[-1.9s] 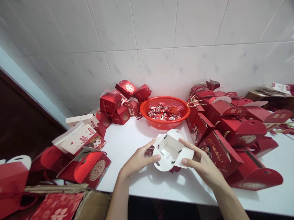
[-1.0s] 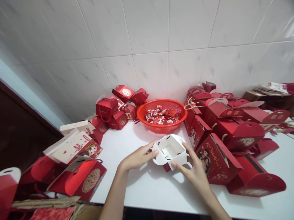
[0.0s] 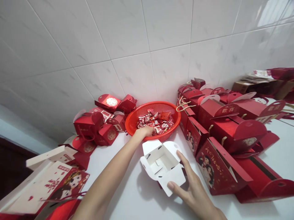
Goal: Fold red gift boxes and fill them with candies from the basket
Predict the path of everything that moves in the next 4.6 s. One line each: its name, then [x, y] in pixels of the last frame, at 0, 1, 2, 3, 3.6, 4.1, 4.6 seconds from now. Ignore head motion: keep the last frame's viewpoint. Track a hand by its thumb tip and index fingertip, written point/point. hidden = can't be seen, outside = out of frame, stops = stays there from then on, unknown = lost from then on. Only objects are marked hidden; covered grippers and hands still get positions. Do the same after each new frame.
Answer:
red gift box with white interior: [163, 166] [160, 175] stops
left hand: [150, 139]/[155, 137] [151, 140]/[153, 137] [144, 127]/[151, 125] [153, 130]/[153, 131] [154, 133]/[155, 132] [148, 145]/[149, 143] [153, 132]/[149, 129]
right hand: [170, 181]/[177, 151] [169, 191]/[173, 155] stops

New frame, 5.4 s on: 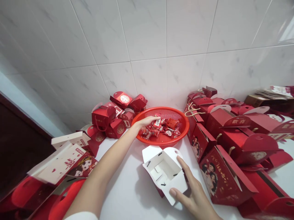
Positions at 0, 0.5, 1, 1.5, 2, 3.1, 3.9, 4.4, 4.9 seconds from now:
red gift box with white interior: [164, 173] [164, 172] [164, 172] [164, 172] [164, 174] [165, 176] [165, 187] [165, 188] [167, 186]
handful of red wrapped candies: hidden hidden [167, 130] [166, 127] [168, 144] [162, 174] [162, 174] hidden hidden
left hand: [162, 117]/[160, 123] [159, 119]/[161, 121] [167, 134]/[172, 133] [175, 130]/[168, 130] [174, 147]/[171, 143] [160, 149]/[158, 145] [151, 189]/[149, 159] [154, 202]/[157, 168] [163, 181]/[169, 168]
right hand: [172, 188]/[177, 157] [172, 188]/[178, 157] [172, 188]/[177, 157] [172, 189]/[177, 157] [172, 186]/[177, 157] [179, 190]/[179, 161] [178, 183]/[182, 161] [179, 182]/[177, 165] [175, 191]/[171, 171]

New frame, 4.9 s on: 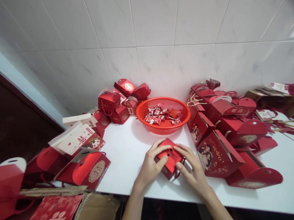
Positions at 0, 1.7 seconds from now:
red gift box with white interior: [169, 159] outside
left hand: [166, 155]/[172, 146] [162, 166]/[166, 165]
right hand: [176, 162]/[173, 148] outside

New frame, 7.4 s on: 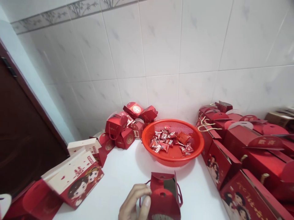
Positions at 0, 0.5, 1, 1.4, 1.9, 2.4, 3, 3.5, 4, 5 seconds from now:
red gift box with gold emblem: hidden [165, 198] [166, 200] [171, 200] [172, 198] [173, 198] [178, 199] [169, 198] [164, 203] [178, 195]

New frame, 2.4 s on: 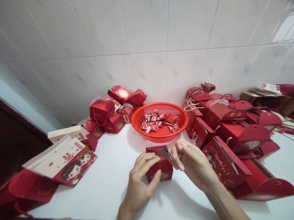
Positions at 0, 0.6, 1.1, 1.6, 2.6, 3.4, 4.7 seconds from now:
red gift box with gold emblem: [159, 164] [163, 164] [156, 165] [152, 169] [164, 163] [163, 160] hidden
left hand: [158, 169]/[162, 161] [164, 170]/[168, 157] [163, 162]/[164, 158] [152, 159]/[153, 157] [162, 173]/[158, 150] [152, 127]/[152, 124] [154, 133]/[160, 123]
right hand: [181, 142]/[181, 153] [167, 157]/[166, 162] [165, 161]/[162, 163] [154, 188]/[159, 171] [170, 175]/[169, 151] [168, 175]/[167, 151] unknown

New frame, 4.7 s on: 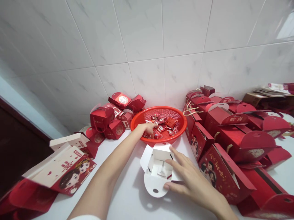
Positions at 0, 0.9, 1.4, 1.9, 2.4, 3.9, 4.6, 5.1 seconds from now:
handful of red wrapped candies: hidden hidden hidden hidden [172, 129] [160, 141] [156, 165] [158, 169]
left hand: [153, 139]/[159, 129] [155, 119]/[158, 115] [163, 138]/[163, 129] [162, 130]/[162, 128] [174, 134]/[177, 133] [162, 148]/[169, 139] [165, 148]/[167, 150] [156, 165]/[166, 156]

